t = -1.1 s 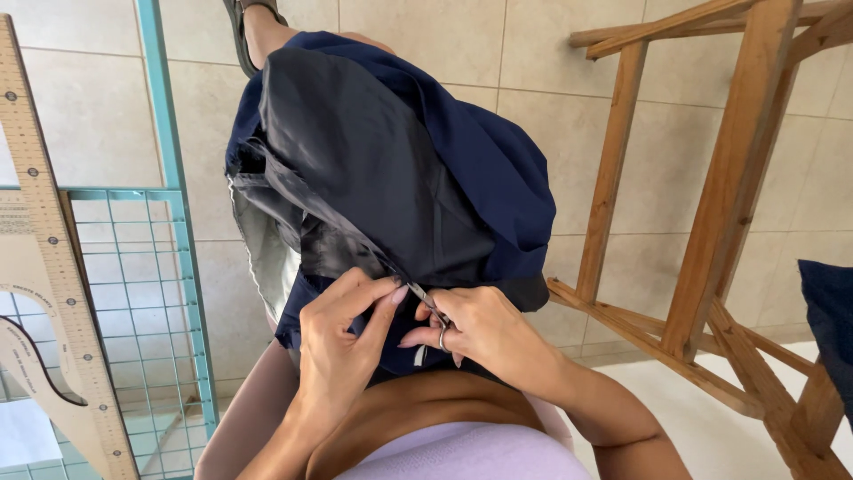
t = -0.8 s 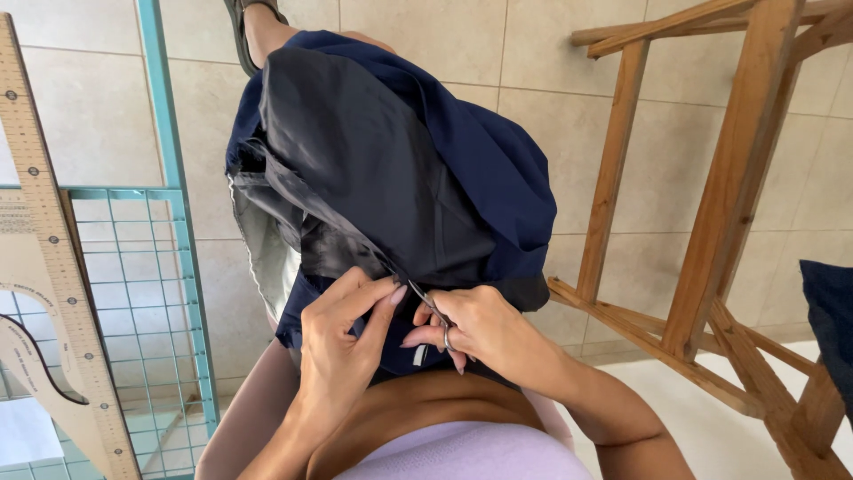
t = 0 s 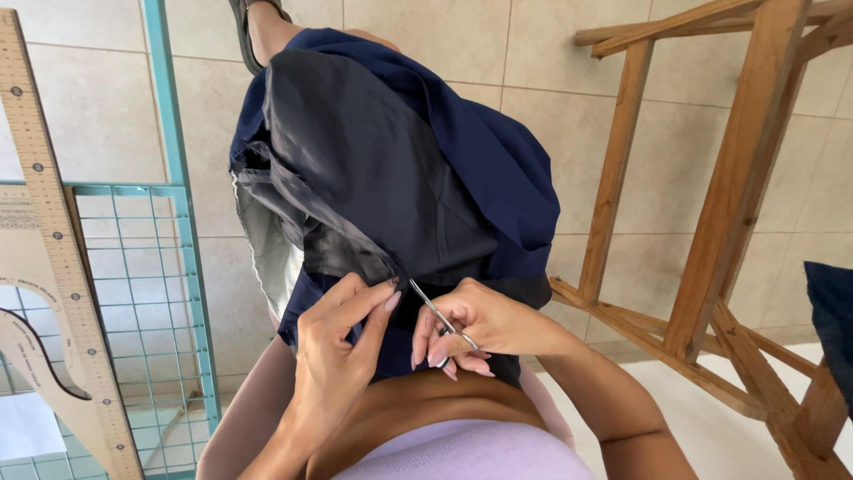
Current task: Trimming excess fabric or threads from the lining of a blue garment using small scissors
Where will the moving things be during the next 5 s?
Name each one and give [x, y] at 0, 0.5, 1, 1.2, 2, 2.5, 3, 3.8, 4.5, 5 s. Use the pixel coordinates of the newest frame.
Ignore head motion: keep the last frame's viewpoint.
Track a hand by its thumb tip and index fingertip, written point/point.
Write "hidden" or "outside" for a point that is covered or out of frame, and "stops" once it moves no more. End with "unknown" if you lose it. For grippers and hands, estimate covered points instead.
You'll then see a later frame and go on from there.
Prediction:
navy blue garment with dark lining: [392, 193] [389, 195] [390, 198] [385, 199] [375, 201] stops
small metal scissors: [441, 316] [437, 316] [436, 277] [454, 271] [461, 301] [500, 312] [450, 329] [444, 332] [442, 328] [436, 328]
left hand: [388, 297]/[406, 289] [384, 302]/[400, 299] [370, 301]/[383, 298] [352, 301]/[368, 293] [416, 286]/[413, 277] [407, 304]/[406, 314] [403, 326]/[404, 336] [402, 338]/[412, 332] [398, 340]/[406, 334] [393, 343]/[400, 343]
right hand: [421, 361]/[421, 361] [413, 358]/[414, 359] [412, 270]/[415, 261] [439, 249]/[434, 253] [427, 280]/[423, 281] [457, 330]/[461, 287] [438, 379]/[458, 342] [427, 379]/[450, 347] [444, 354]/[454, 347] [421, 371]/[446, 339]

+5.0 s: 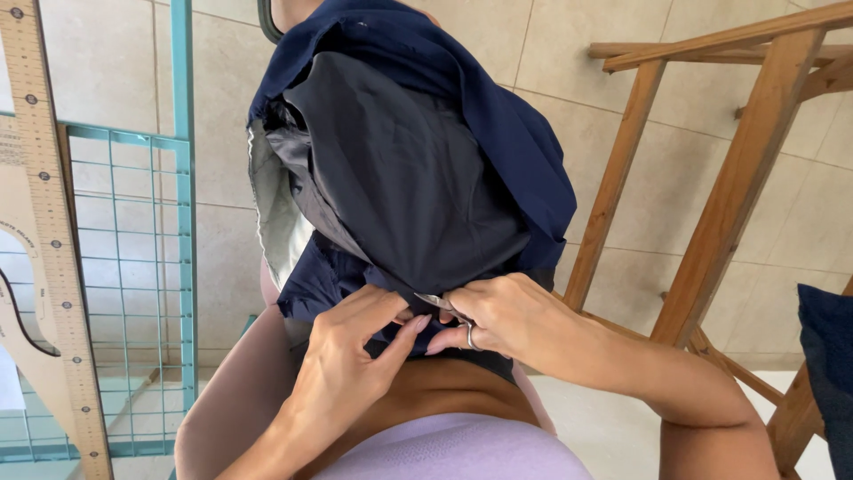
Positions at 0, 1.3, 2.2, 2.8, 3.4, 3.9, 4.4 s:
navy blue garment with dark lining: [409, 173] [407, 175] [400, 177] [411, 177] [404, 173] [399, 170] [388, 168]
small metal scissors: [450, 309] [445, 308] [479, 244] [541, 264] [503, 226] [509, 219] [519, 298]
left hand: [417, 316]/[423, 317] [418, 325]/[416, 321] [405, 317]/[403, 255] [413, 199]/[397, 163] [414, 226]/[391, 206] [443, 210]/[424, 205] [403, 264]/[405, 255]
right hand: [432, 351]/[460, 322] [429, 348]/[454, 321] [468, 220]/[455, 223] [506, 237]/[519, 241] [472, 209]/[472, 204] [465, 194]/[465, 190] [462, 293]/[495, 229]

